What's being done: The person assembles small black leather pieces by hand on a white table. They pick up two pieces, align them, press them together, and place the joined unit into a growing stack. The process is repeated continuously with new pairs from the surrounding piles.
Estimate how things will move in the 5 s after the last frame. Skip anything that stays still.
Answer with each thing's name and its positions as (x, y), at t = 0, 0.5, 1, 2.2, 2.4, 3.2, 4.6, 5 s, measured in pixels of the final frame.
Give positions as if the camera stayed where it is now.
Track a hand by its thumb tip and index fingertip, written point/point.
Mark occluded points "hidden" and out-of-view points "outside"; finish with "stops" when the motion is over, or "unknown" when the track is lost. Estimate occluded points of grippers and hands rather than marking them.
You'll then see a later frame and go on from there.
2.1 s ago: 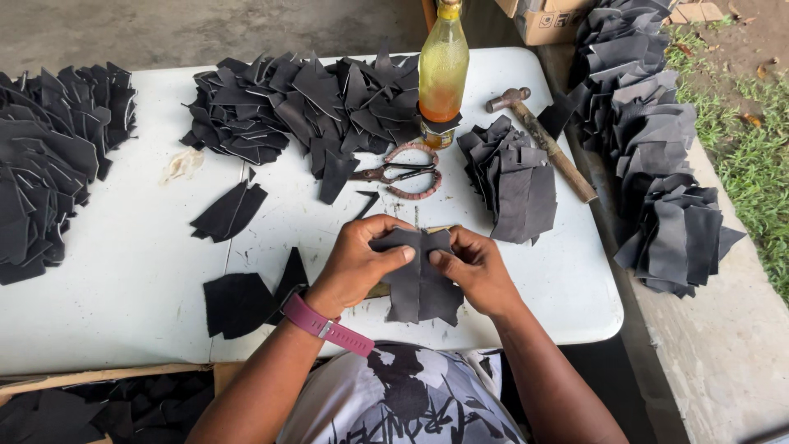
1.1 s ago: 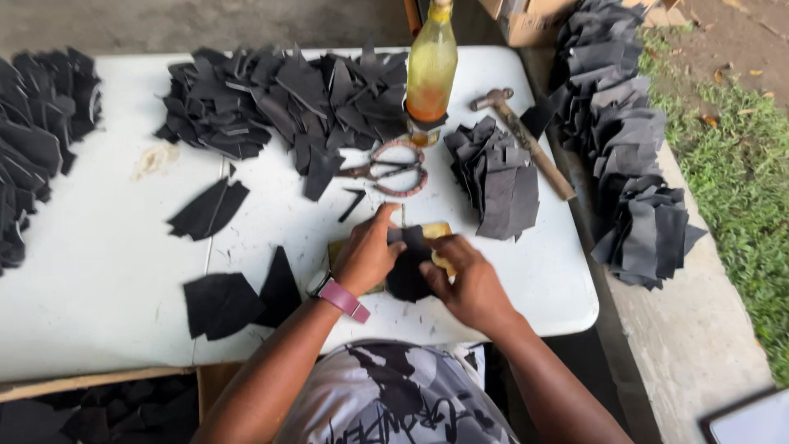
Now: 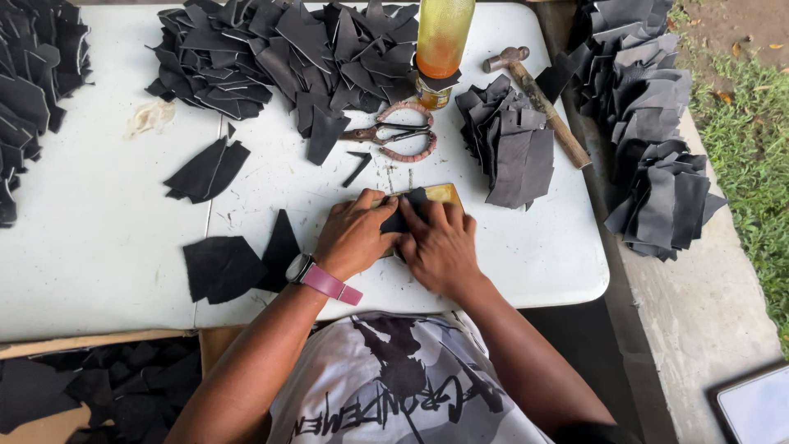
joined black leather panel: (402, 215) (395, 223) (401, 219) (405, 206) (394, 195) (413, 213) (524, 178) (524, 178)
left hand: (399, 238)/(394, 202) (399, 234)/(393, 198) (406, 250)/(392, 198) (396, 221)/(387, 178) (399, 231)/(386, 184) (394, 221)/(398, 184) (422, 262)/(422, 235) (251, 225)/(238, 205)
right hand: (407, 235)/(405, 201) (407, 225)/(403, 193) (409, 247)/(410, 207) (419, 259)/(411, 220) (402, 231)/(398, 199) (461, 247)/(471, 219) (549, 193)/(591, 172) (430, 266)/(424, 226)

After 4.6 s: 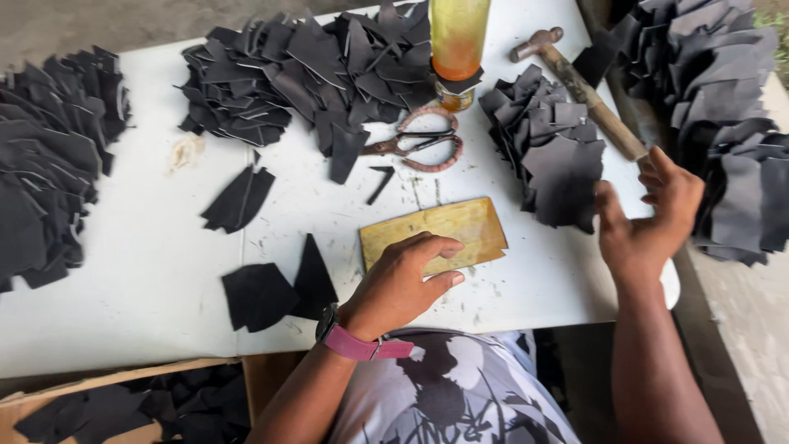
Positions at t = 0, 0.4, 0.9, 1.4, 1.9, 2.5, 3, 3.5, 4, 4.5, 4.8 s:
wide black leather piece: (259, 296) (259, 296) (279, 272) (306, 270) (336, 225) (373, 205) (411, 230) (360, 221) (419, 236) stops
pointed black leather piece: (312, 280) (312, 280) (312, 280) (328, 294) (380, 215) (440, 214) (483, 199) stops
left hand: (457, 277)/(456, 248) (282, 250)/(268, 231) (358, 276)/(329, 239) (313, 272)/(285, 255) (337, 239)/(319, 219) (358, 214)/(354, 192) (406, 231)/(396, 222) (357, 233)/(340, 201) (411, 240)/(388, 209) stops
right hand: (599, 188)/(649, 161) (467, 278)/(458, 237) (416, 274)/(407, 246) (357, 275)/(335, 230) (423, 228)/(425, 218) (444, 237)/(439, 207) (486, 212)/(484, 199) (492, 207)/(484, 199) stops

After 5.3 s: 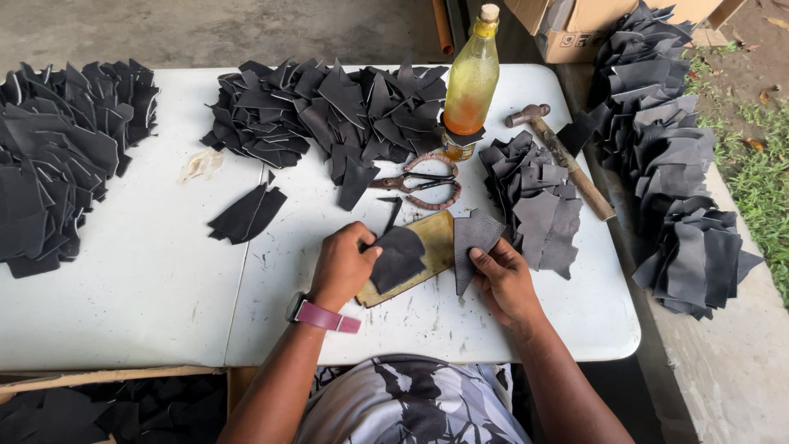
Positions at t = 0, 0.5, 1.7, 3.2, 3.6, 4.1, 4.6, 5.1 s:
yellow rectangular board: (427, 249) (434, 236) (393, 261) (418, 243) (419, 240) (356, 261) (387, 241) (417, 232)
wide black leather piece: (398, 258) (397, 257) (410, 268) (392, 246) (391, 243) (394, 256) (383, 239) (395, 251)
pointed black leather piece: (475, 242) (466, 256) (449, 289) (440, 270) (472, 256) (427, 241) (425, 230) (478, 242)
left hand: (381, 249)/(370, 241) (386, 279)/(359, 247) (369, 257)/(377, 236) (368, 236)/(364, 233) (370, 250)/(364, 225) (376, 256)/(375, 232) (355, 231)/(363, 225) (372, 254)/(368, 223)
right hand: (476, 250)/(470, 239) (472, 260)/(459, 249) (463, 299)/(460, 287) (444, 278)/(437, 266) (478, 262)/(467, 251) (426, 251)/(436, 250) (425, 239)/(427, 238) (479, 248)/(474, 237)

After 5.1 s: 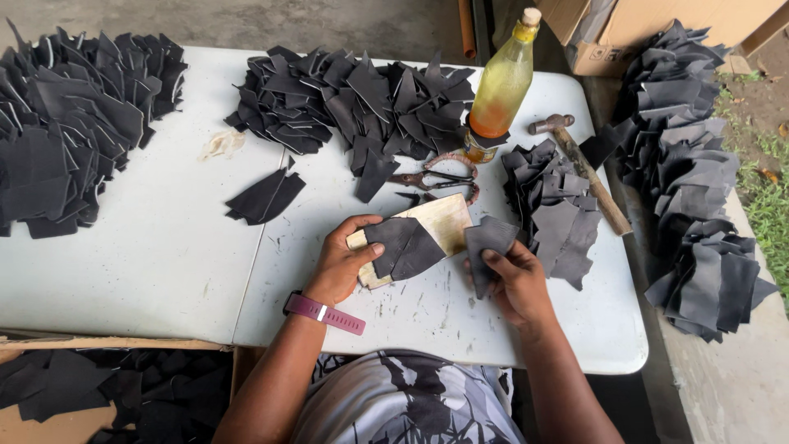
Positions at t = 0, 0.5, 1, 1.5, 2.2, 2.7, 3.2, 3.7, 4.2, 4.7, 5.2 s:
yellow rectangular board: (434, 229) (431, 240) (443, 245) (443, 245) (449, 243) (445, 244) (444, 244) (445, 242) (423, 247) (423, 247) (428, 238)
wide black leather piece: (404, 248) (410, 262) (392, 248) (417, 246) (414, 244) (411, 248) (411, 247) (410, 247) (296, 283) (286, 277) (286, 277)
pointed black leather piece: (488, 247) (461, 256) (478, 247) (485, 247) (486, 246) (480, 241) (479, 242) (478, 244) (479, 242) (473, 259) (467, 258)
triangular black leather piece: (260, 196) (260, 196) (260, 196) (260, 196) (260, 196) (260, 196) (260, 196) (260, 196) (260, 196) (279, 187) (389, 265)
curved black leather piece: hidden hidden hidden hidden hidden hidden hidden hidden hidden (284, 195) (423, 275)
left hand: (381, 248)/(380, 218) (386, 254)/(380, 233) (360, 263)/(352, 258) (389, 263)/(388, 262) (384, 248)/(363, 218) (385, 252)/(373, 224) (384, 251)/(370, 220) (400, 260)/(383, 226) (293, 249)/(285, 231) (264, 197)/(263, 182) (349, 254)/(370, 222)
right hand: (488, 253)/(485, 242) (464, 263)/(463, 259) (480, 251)/(475, 246) (490, 249)/(482, 241) (489, 250)/(481, 242) (491, 244)/(481, 242) (490, 245)/(480, 242) (488, 247)/(478, 243) (485, 248)/(479, 244) (483, 268)/(474, 260) (476, 267)/(470, 252)

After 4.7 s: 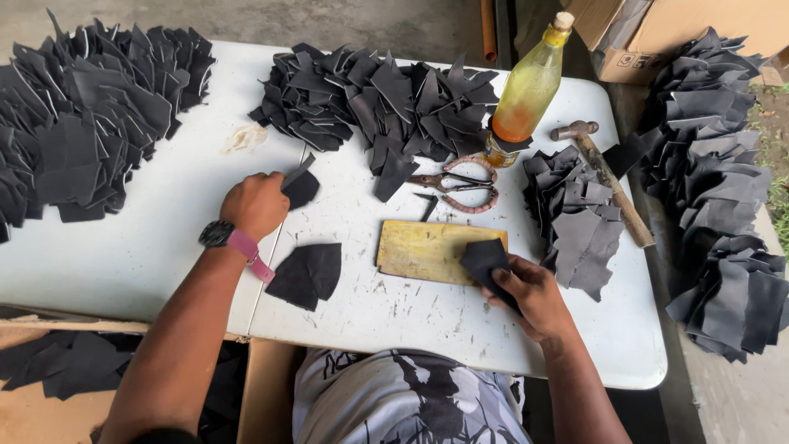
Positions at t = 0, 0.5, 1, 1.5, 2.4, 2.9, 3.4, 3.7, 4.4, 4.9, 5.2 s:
yellow rectangular board: (438, 253) (445, 241) (457, 243) stops
pointed black leather piece: (487, 264) (481, 263) (496, 263) (439, 240) (436, 207) (418, 237) (431, 244) (459, 248) (477, 238) (479, 234) (483, 241)
triangular black leather piece: (297, 183) (402, 266) (400, 266) (401, 271) (407, 258) (393, 281) (383, 248) (397, 240) (399, 237) (392, 251) (408, 239)
curved black leather piece: (303, 191) (446, 307) stops
left hand: (282, 192)/(281, 177) (363, 253)/(386, 222) (389, 267)/(380, 249) (389, 264)/(383, 257) (410, 291)/(415, 268) (380, 281)/(387, 280) (388, 257)/(384, 239) (399, 254)/(398, 233) (404, 251)/(403, 230) (397, 263)/(396, 243) (410, 255)/(411, 234)
right hand: (497, 274)/(488, 265) (489, 272)/(484, 257) (502, 269)/(503, 253) (450, 253)/(445, 239) (442, 226)/(436, 200) (421, 268)/(415, 235) (442, 264)/(455, 217) (471, 238)/(473, 236) (480, 244)/(489, 241) (481, 239)/(487, 226) (481, 250)/(480, 234)

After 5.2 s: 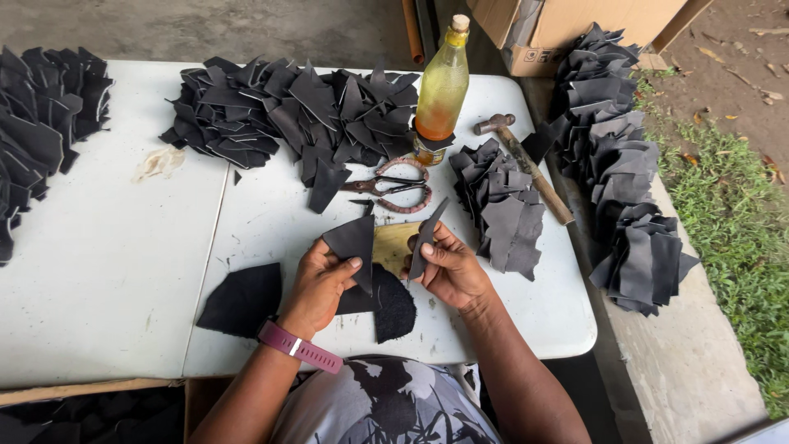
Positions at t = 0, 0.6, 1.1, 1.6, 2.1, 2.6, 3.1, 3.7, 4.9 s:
yellow rectangular board: (393, 247) (393, 247) (393, 247) (393, 247) (339, 258) (347, 257) (357, 242) (340, 246) (375, 218)
pointed black leather piece: (425, 238) (411, 245) (402, 259) (401, 260) (398, 253) (406, 254) (405, 246) (397, 255) (385, 230)
triangular black leather piece: (354, 245) (356, 241) (372, 239) (373, 240) (369, 238) (375, 237) (375, 227) (363, 239) (352, 211)
curved black leather piece: (393, 307) (393, 307) (393, 307) (393, 307) (393, 307) (393, 313) (402, 321) stops
left hand: (358, 261)/(356, 240) (365, 251)/(360, 234) (375, 249)/(369, 221) (375, 250)/(371, 225) (349, 286)/(336, 251) (351, 282)/(328, 247) (345, 249)/(347, 225) (351, 236)/(356, 211) (326, 193)/(335, 188)
right hand: (424, 247)/(422, 232) (415, 246)/(411, 240) (411, 259)/(407, 250) (410, 260)/(404, 251) (408, 250)/(403, 240) (402, 363)/(392, 325) (415, 230)/(423, 206) (388, 223)/(388, 200) (411, 256)/(413, 236)

